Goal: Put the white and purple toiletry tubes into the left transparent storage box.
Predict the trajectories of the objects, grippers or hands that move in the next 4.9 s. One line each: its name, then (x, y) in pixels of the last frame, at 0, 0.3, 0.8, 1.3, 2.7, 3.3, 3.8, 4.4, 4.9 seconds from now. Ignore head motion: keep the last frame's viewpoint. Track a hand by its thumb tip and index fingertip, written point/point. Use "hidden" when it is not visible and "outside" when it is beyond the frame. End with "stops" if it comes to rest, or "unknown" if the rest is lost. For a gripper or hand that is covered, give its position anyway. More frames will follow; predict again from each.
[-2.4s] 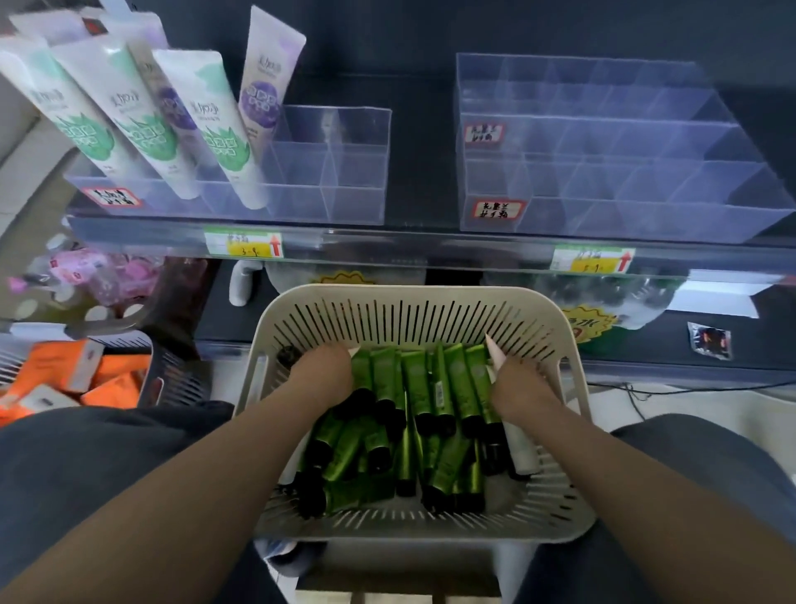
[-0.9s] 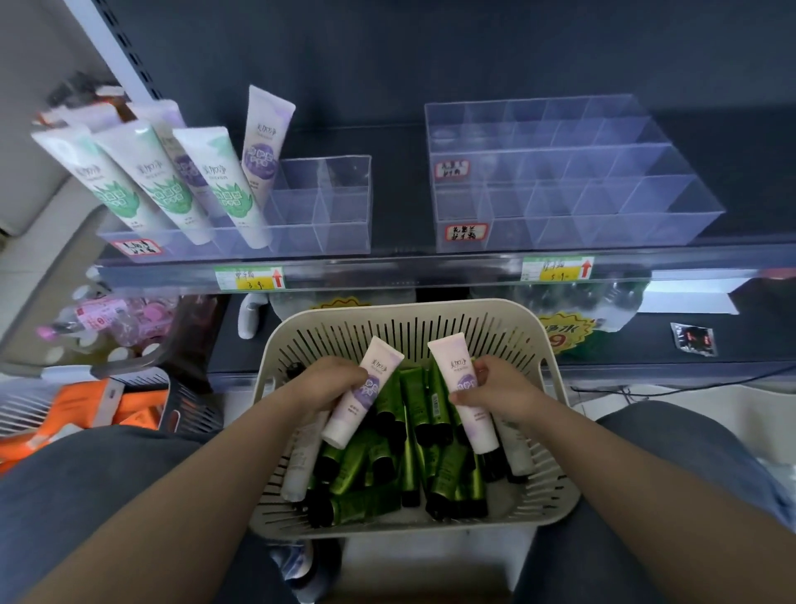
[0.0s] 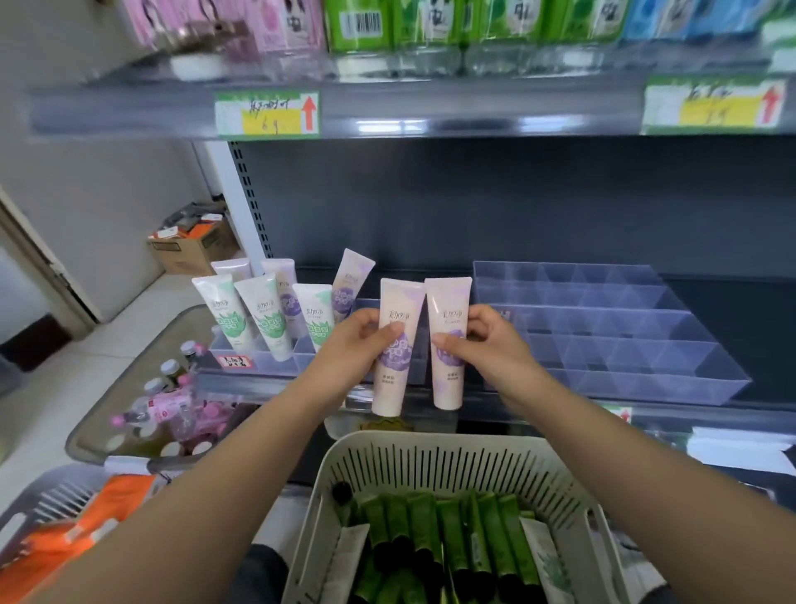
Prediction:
pale purple hand cream tube: (396, 347) (383, 279) (383, 275) (379, 292) hidden (374, 291) stops
pale purple hand cream tube: (448, 342) (439, 285) (421, 282) (412, 300) (410, 292) stops
white tube with green leaf print: (345, 567) (345, 567) (345, 567) (345, 567) (345, 567) (345, 567) (351, 555) (357, 546) (359, 528)
white tube with green leaf print: (549, 560) (549, 560) (549, 560) (549, 560) (549, 560) (549, 560) (549, 560) (558, 603) (546, 574)
left hand: (399, 322)/(401, 321) (384, 262)/(382, 256) (382, 267)/(378, 258) (378, 282)/(371, 273) (404, 302)/(395, 254) (422, 433)/(416, 375) (386, 533)/(378, 482) (363, 568)/(350, 539) (352, 556)/(349, 540)
right hand: (436, 338)/(447, 318) (426, 282)/(438, 263) (410, 279)/(423, 261) (404, 293)/(415, 276) (429, 306)/(432, 254) (456, 430)/(451, 362) (510, 530)/(507, 468) (544, 562)/(540, 524) (526, 531)/(521, 522)

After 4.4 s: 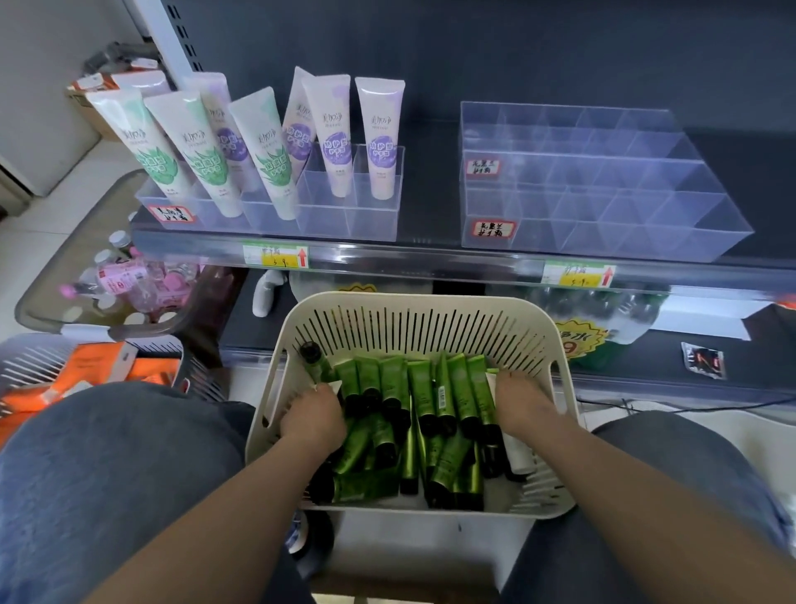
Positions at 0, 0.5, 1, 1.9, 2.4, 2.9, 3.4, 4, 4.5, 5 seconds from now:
white tube with green leaf print: (326, 399) (328, 395) (329, 393) (364, 420) (364, 354) (346, 250) (325, 147) (331, 171) (336, 178) (330, 179)
white tube with green leaf print: (514, 436) (517, 439) (513, 440) (494, 430) (453, 364) (416, 264) (384, 155) (380, 172) (378, 177) (371, 167)
left hand: (335, 417)/(322, 395) (324, 409)/(322, 396) (326, 409)/(328, 409) (365, 390)/(361, 396) (357, 342)/(358, 328) (329, 216)/(323, 198) (286, 79)/(288, 54) (299, 117)/(302, 93) (303, 133)/(310, 105) (309, 101)/(319, 54)
right hand: (504, 410)/(505, 380) (491, 386)/(487, 380) (481, 396)/(478, 376) (490, 413)/(500, 394) (460, 358)/(462, 342) (417, 242)/(418, 226) (385, 96)/(384, 91) (376, 121)/(366, 104) (377, 133)/(366, 111) (381, 101)/(362, 61)

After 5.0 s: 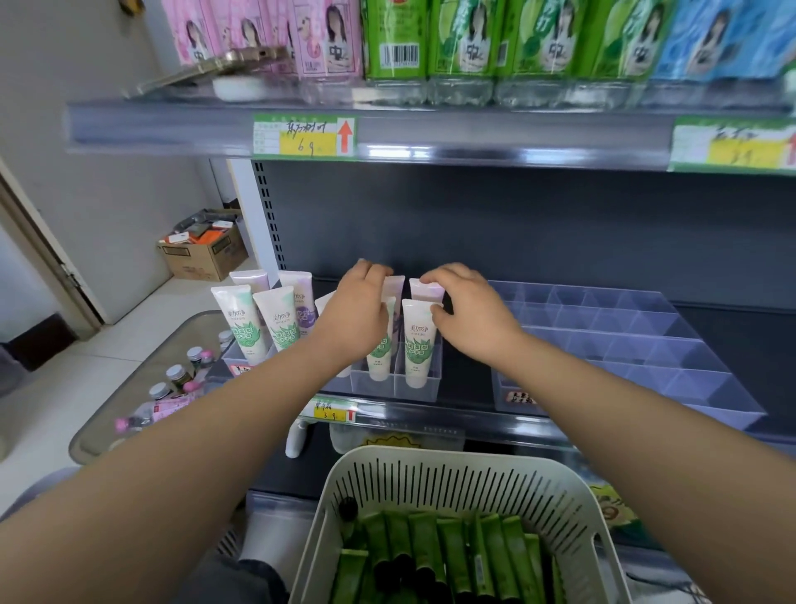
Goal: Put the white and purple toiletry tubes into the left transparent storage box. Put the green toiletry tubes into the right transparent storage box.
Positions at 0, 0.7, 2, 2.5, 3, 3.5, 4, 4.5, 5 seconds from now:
green tube with black cap: (400, 543) (400, 543) (400, 543) (412, 551) (410, 553) (414, 547) (437, 521) (498, 450) (526, 324)
green tube with black cap: (425, 547) (425, 547) hidden (424, 527) (432, 558) (449, 561) (480, 535) (538, 463) (563, 341)
left hand: (378, 301)/(388, 269) (441, 409)/(437, 339) (406, 528)/(404, 541) (401, 522)/(400, 528) (417, 544)/(408, 533) (419, 542)/(419, 541) (443, 512)/(444, 502) (505, 438)/(501, 424) (525, 319)/(528, 309)
right hand: (435, 305)/(421, 276) (480, 405)/(478, 329) (439, 536)/(442, 544) (421, 523)/(420, 537) (419, 534)/(422, 537) (439, 543)/(437, 536) (475, 510)/(470, 493) (537, 440)/(535, 424) (566, 319)/(567, 309)

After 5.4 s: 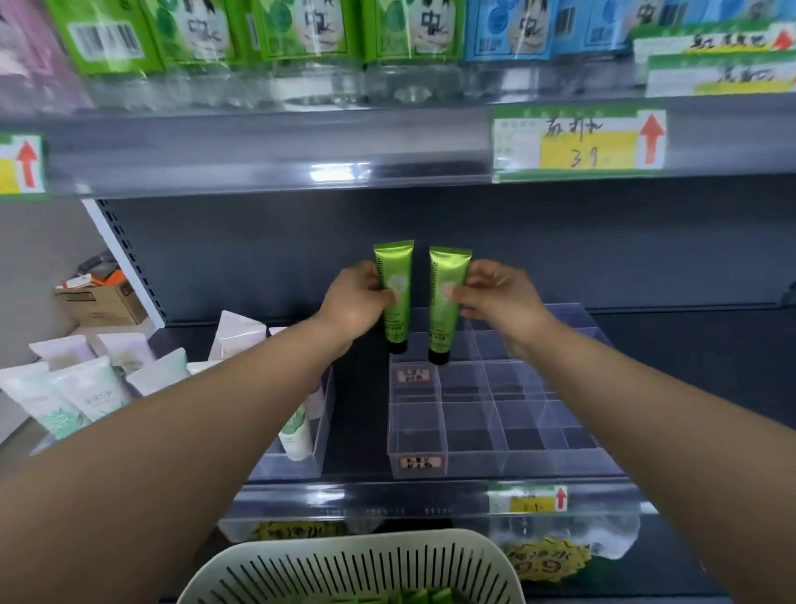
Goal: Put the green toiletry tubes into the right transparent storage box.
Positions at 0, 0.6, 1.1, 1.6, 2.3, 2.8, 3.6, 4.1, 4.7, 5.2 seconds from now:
green tube with black cap: (444, 304) (428, 285) (421, 308) (420, 309) stops
left hand: (395, 296)/(395, 282) (402, 287)/(403, 277) (399, 300)/(399, 296) (396, 307)/(379, 290) (390, 387)/(368, 310) (355, 584)/(322, 484) outside outside outside outside
right hand: (442, 291)/(447, 277) (427, 279)/(427, 270) (421, 302)/(418, 298) (428, 300)/(433, 274) (393, 396)/(409, 322) (359, 587)/(382, 476) outside outside outside outside

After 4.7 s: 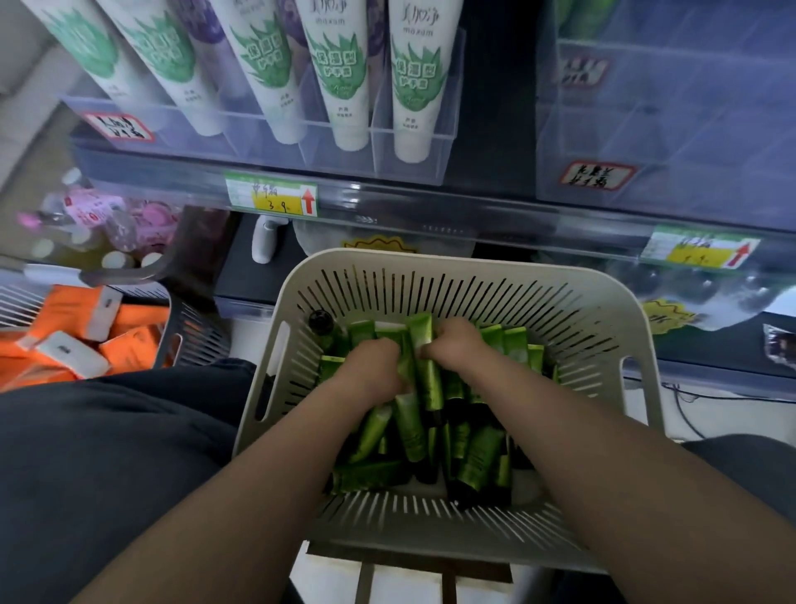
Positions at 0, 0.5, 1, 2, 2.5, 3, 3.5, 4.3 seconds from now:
green tube with black cap: (408, 417) (437, 414) (541, 387) outside outside outside outside outside
green tube with black cap: (427, 367) (461, 357) (542, 329) outside outside outside outside outside
left hand: (412, 384)/(399, 375) (420, 373)/(407, 353) (493, 306)/(490, 287) outside outside outside outside outside
right hand: (418, 354)/(424, 348) (453, 341)/(477, 345) (550, 317)/(559, 305) outside outside outside outside outside

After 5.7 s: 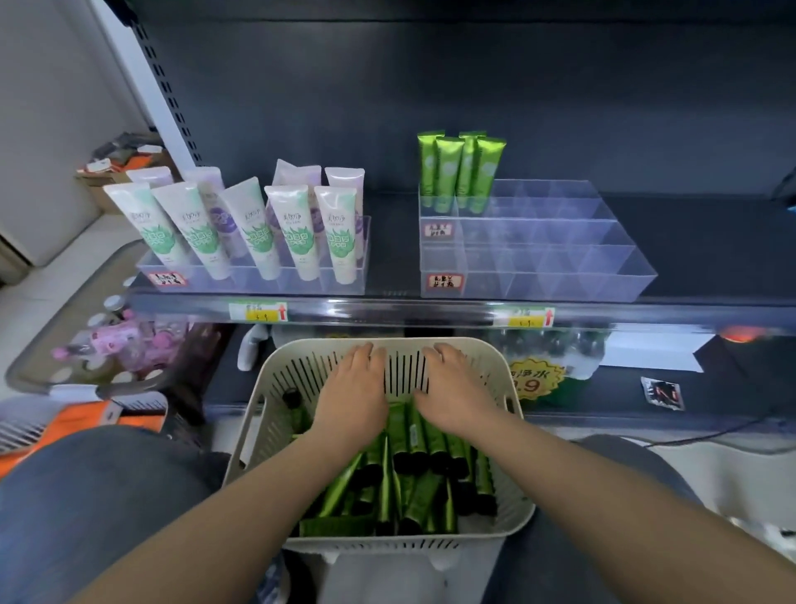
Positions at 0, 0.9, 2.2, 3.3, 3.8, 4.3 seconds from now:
green tube with black cap: (398, 432) (393, 426) (398, 422) (451, 342) (498, 276) (529, 202)
green tube with black cap: (418, 436) (415, 429) (422, 422) (492, 352) (544, 292) (570, 211)
left hand: (380, 386)/(382, 338) (385, 417)/(383, 416) (402, 414)/(400, 412) (454, 324)/(452, 317) (495, 260)/(492, 255) (530, 188)/(503, 192)
right hand: (411, 389)/(419, 350) (412, 416)/(418, 420) (418, 412)/(414, 405) (478, 331)/(476, 323) (523, 260)/(535, 267) (551, 183)/(574, 193)

